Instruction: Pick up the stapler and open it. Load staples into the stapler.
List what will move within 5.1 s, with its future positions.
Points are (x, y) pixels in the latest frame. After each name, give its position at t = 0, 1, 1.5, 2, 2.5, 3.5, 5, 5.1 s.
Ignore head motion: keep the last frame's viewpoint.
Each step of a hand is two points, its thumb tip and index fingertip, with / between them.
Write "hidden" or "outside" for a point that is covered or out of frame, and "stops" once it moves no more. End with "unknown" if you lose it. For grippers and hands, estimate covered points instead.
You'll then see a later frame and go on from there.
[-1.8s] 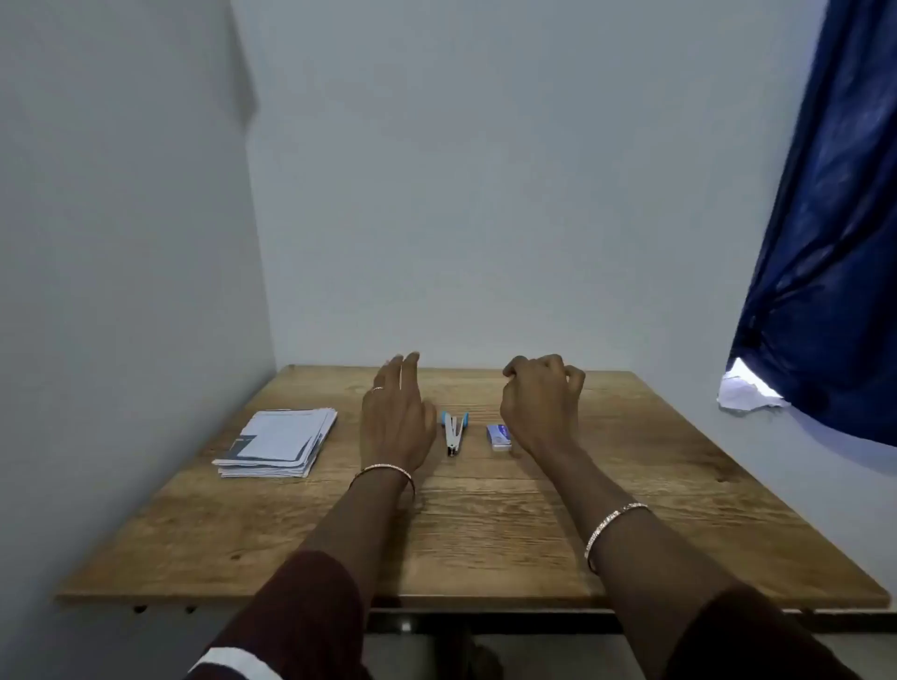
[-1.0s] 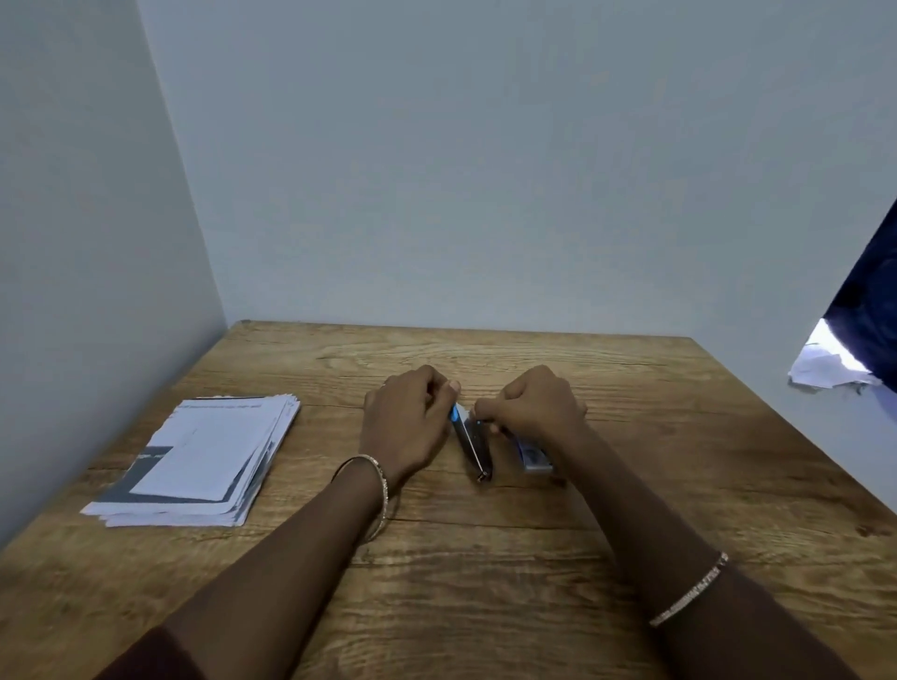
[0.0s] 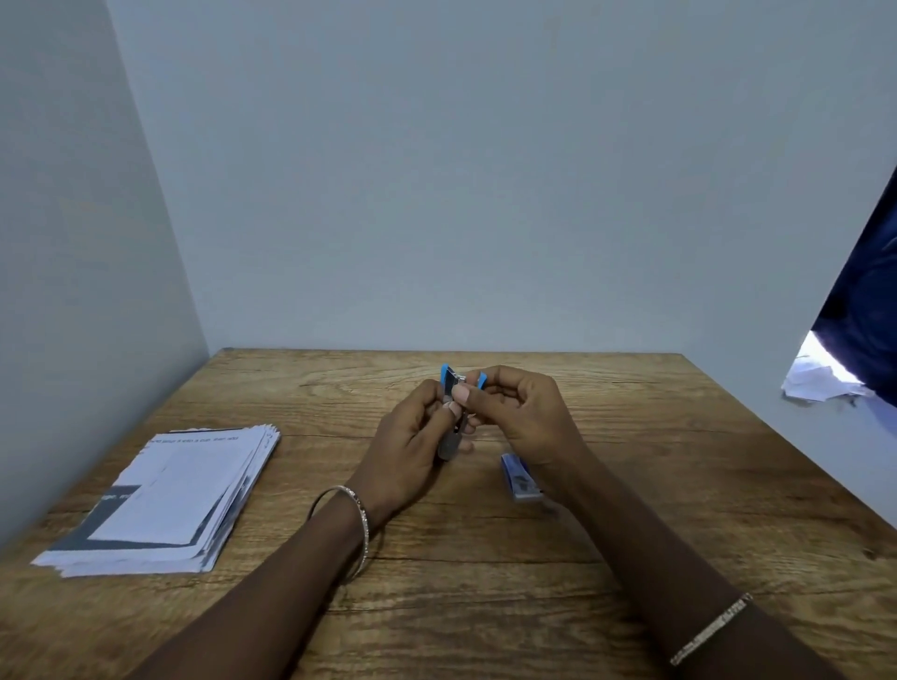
silver stapler with blue tips: (454, 409) (456, 398) (447, 411) (467, 403) (456, 445) (437, 451) (441, 424) (441, 426)
left hand: (453, 401)/(457, 406) (457, 387)/(468, 411) (438, 376)/(442, 399) (403, 359)/(450, 383) (463, 406)/(494, 451) (449, 400)/(462, 446) (444, 374)/(480, 398) (443, 375)/(483, 394)
right hand: (459, 392)/(458, 387) (466, 375)/(466, 382) (471, 379)/(468, 386) (517, 368)/(523, 341) (485, 371)/(490, 351) (461, 403)/(452, 393) (450, 393)/(472, 382) (451, 394)/(465, 380)

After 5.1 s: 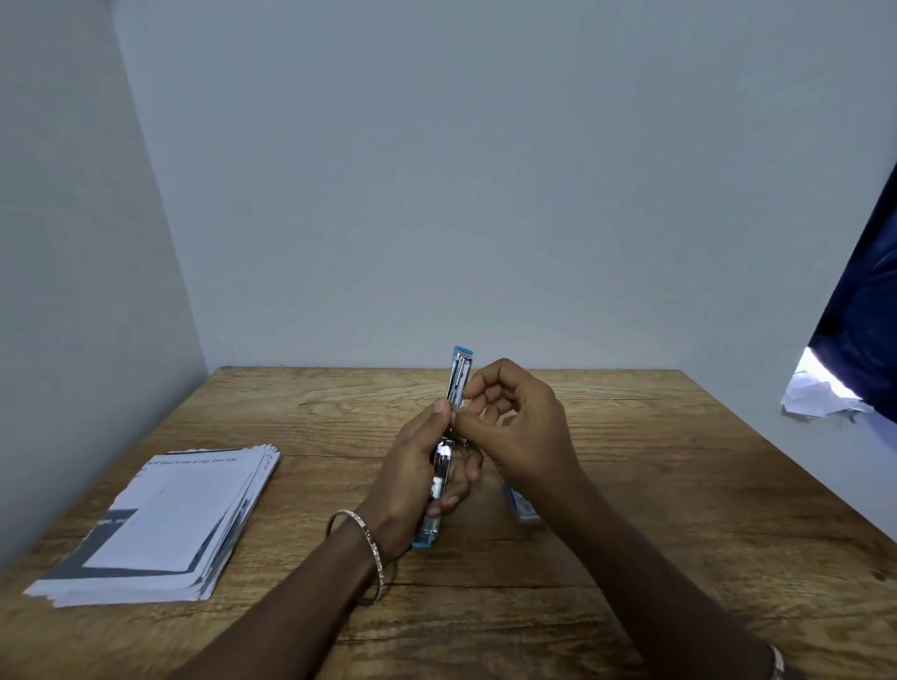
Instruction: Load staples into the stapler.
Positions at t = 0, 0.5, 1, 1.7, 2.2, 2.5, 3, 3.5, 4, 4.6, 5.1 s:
silver stapler with blue tips: (444, 447) (447, 464) (447, 466) (445, 467) (442, 468) (444, 472) (441, 470) (436, 464) (430, 474) (429, 474) (419, 475)
small blue staple box: (521, 505) (521, 505) (521, 505) (521, 505) (521, 505) (521, 505) (521, 505) (521, 505) (521, 505) (508, 471) (476, 438)
left hand: (446, 395)/(486, 414) (446, 413)/(480, 464) (446, 419)/(478, 465) (449, 419)/(479, 471) (447, 423)/(475, 466) (451, 424)/(477, 473) (456, 425)/(479, 487) (448, 415)/(475, 460) (459, 436)/(456, 447) (468, 445)/(476, 436) (468, 425)/(467, 423)
right hand: (454, 414)/(468, 400) (458, 422)/(463, 410) (463, 422)/(465, 422) (461, 415)/(462, 426) (462, 423)/(466, 421) (464, 425)/(466, 431) (465, 423)/(466, 431) (530, 442)/(541, 451) (533, 432)/(528, 430) (512, 502)/(499, 453) (483, 465)/(476, 406)

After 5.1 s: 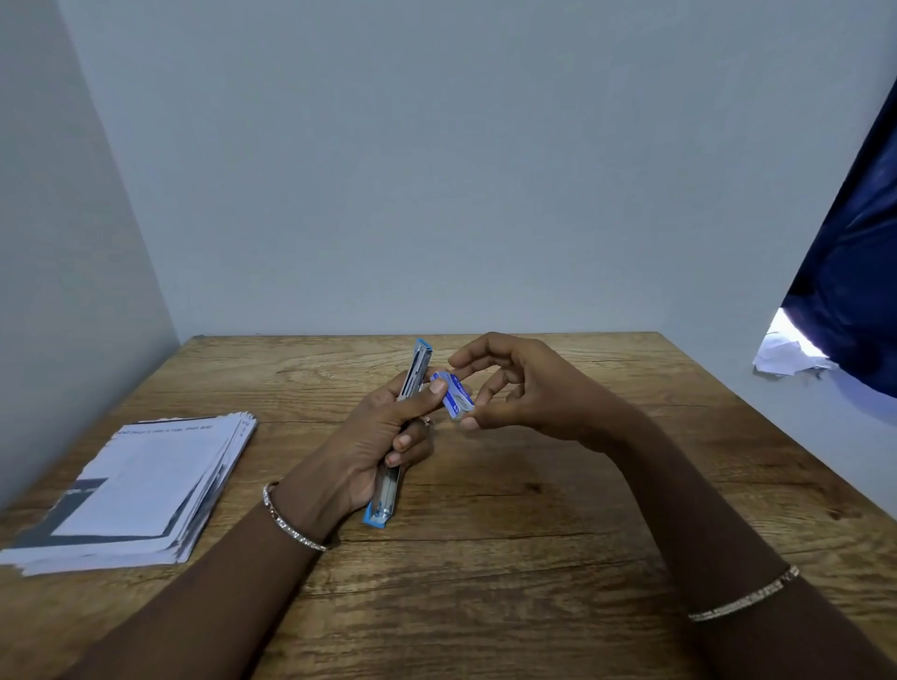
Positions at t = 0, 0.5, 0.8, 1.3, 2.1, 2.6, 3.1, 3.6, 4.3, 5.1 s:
silver stapler with blue tips: (398, 435) (388, 423) (388, 419) (382, 417) (390, 422) (391, 425) (381, 425) (385, 425) (406, 439) (401, 444)
small blue staple box: (453, 394) (440, 375) (436, 366) (422, 359) (427, 366) (430, 369) (418, 367) (425, 366) (451, 387) (490, 437)
left hand: (446, 385)/(445, 383) (423, 368)/(426, 377) (419, 365)/(411, 360) (407, 362)/(401, 361) (413, 365)/(406, 370) (416, 368)/(412, 369) (404, 369)/(396, 361) (413, 368)/(412, 342) (440, 386)/(444, 374) (410, 360)/(443, 394)
right hand: (461, 423)/(454, 366) (436, 398)/(455, 359) (445, 397)/(460, 358) (443, 391)/(460, 363) (453, 391)/(454, 380) (456, 367)/(458, 368) (465, 390)/(465, 381) (467, 388)/(471, 378) (478, 359)/(474, 361) (492, 420)/(490, 422)

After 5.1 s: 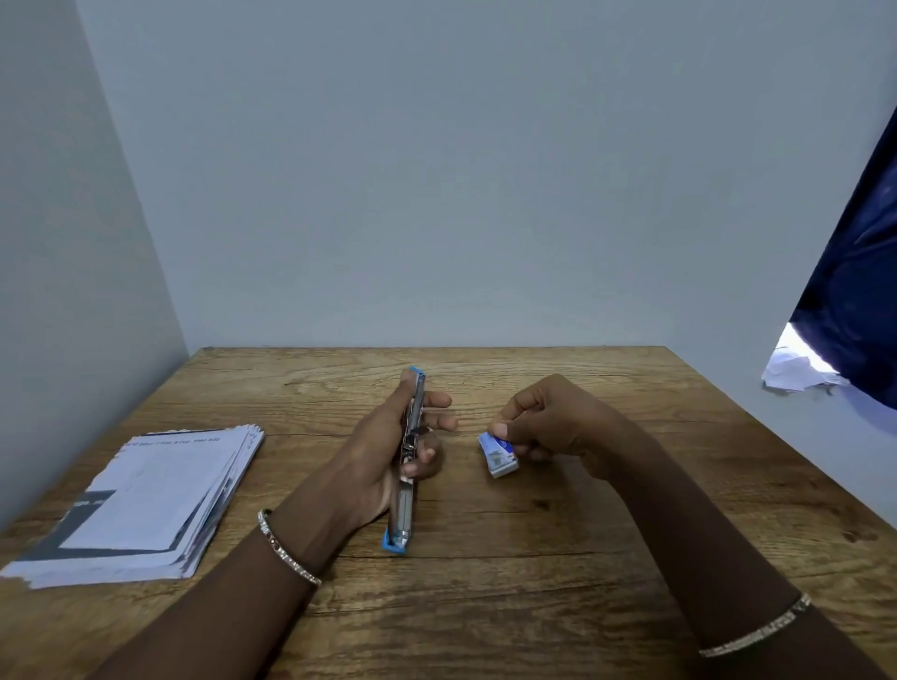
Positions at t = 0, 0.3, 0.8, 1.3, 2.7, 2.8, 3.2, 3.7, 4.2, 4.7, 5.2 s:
silver stapler with blue tips: (408, 458) (413, 466) (421, 472) (435, 475) (431, 477) (431, 476) (430, 480) (415, 479) stops
left hand: (417, 374)/(450, 408) (425, 390)/(454, 414) (428, 395)/(467, 416) (433, 402)/(477, 405) (412, 383)/(476, 410) (413, 382)/(475, 410) (418, 374)/(487, 404) (412, 371)/(468, 423) (405, 370)/(474, 415) (415, 371)/(491, 426) (415, 369)/(470, 441)
right hand: (499, 435)/(497, 437) (496, 390)/(494, 389) (446, 401)/(451, 392) (431, 417)/(438, 399) (457, 367)/(455, 382) (469, 350)/(457, 379) (450, 377)/(435, 423) (459, 371)/(440, 407) (497, 343)/(462, 371) (468, 373)/(448, 388) (453, 383)/(437, 415)

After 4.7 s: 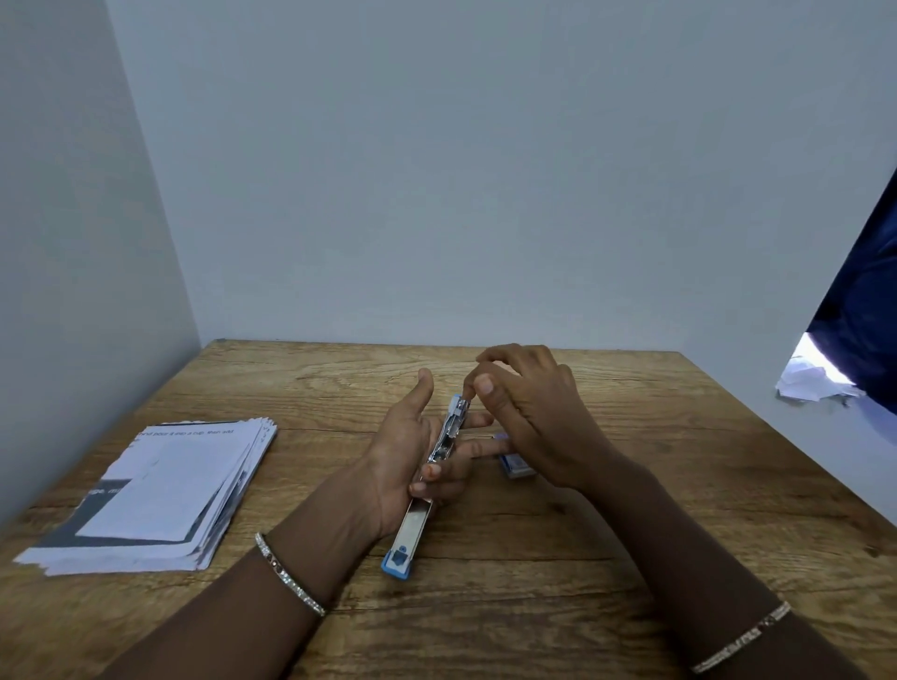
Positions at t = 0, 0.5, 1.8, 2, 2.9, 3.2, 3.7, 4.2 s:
silver stapler with blue tips: (430, 478) (428, 481) (420, 465) (421, 463) (421, 443) (412, 433) (418, 379) (451, 381)
left hand: (432, 370)/(507, 428) (433, 368)/(488, 442) (432, 357)/(474, 416) (426, 350)/(486, 403) (448, 368)/(492, 371) (430, 357)/(469, 353) (413, 362)/(447, 361) (430, 359)/(469, 355)
right hand: (487, 373)/(465, 387) (472, 383)/(453, 414) (446, 417)/(463, 365) (493, 386)/(504, 349) (497, 365)/(491, 343) (488, 405)/(462, 350) (422, 415)/(437, 363) (451, 391)/(432, 389)

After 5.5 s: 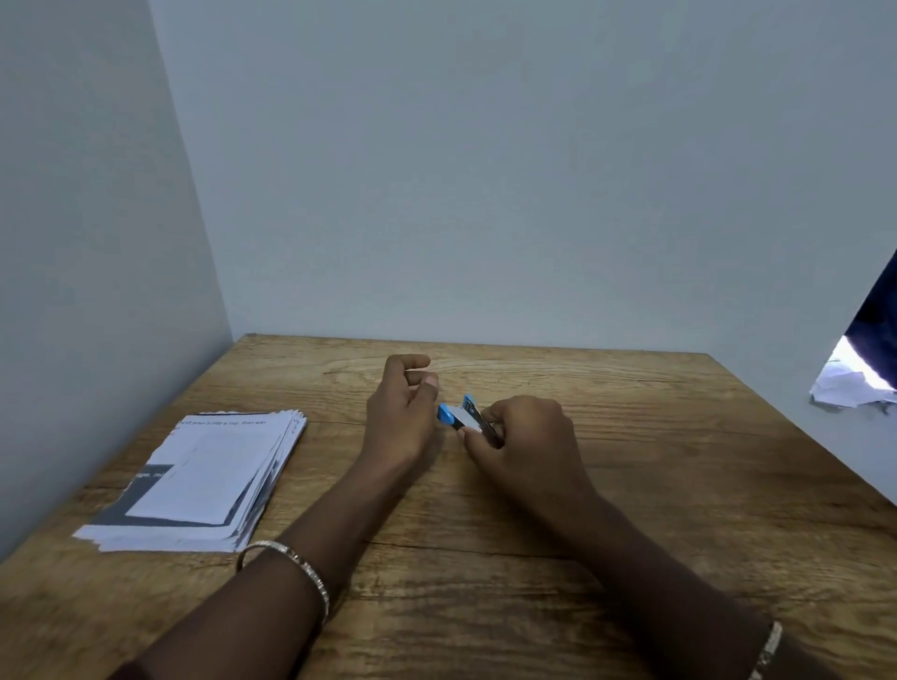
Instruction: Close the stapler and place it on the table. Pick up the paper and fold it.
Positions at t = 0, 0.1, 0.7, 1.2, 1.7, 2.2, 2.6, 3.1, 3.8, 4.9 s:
silver stapler with blue tips: (472, 422) (470, 430) (452, 436) (480, 455) stops
small white sheet of paper: (196, 475) (196, 475) (196, 475) (196, 475) (198, 484) (237, 434) (444, 424) (471, 397) (468, 387) (472, 406)
left hand: (428, 374)/(428, 360) (429, 381)/(430, 362) (381, 386)/(392, 374) (226, 485)/(168, 458) (208, 489)/(132, 473) (227, 418)/(196, 420) (403, 429)/(378, 412) (416, 394)/(435, 378) (447, 386)/(431, 360) (454, 398)/(445, 379)
right hand: (465, 422)/(491, 444) (461, 428)/(483, 439) (429, 431)/(431, 415) (332, 470)/(324, 468) (355, 482)/(345, 475) (360, 455)/(363, 421) (459, 442)/(496, 369) (504, 378)/(496, 366) (481, 389)/(505, 355) (510, 391)/(483, 389)

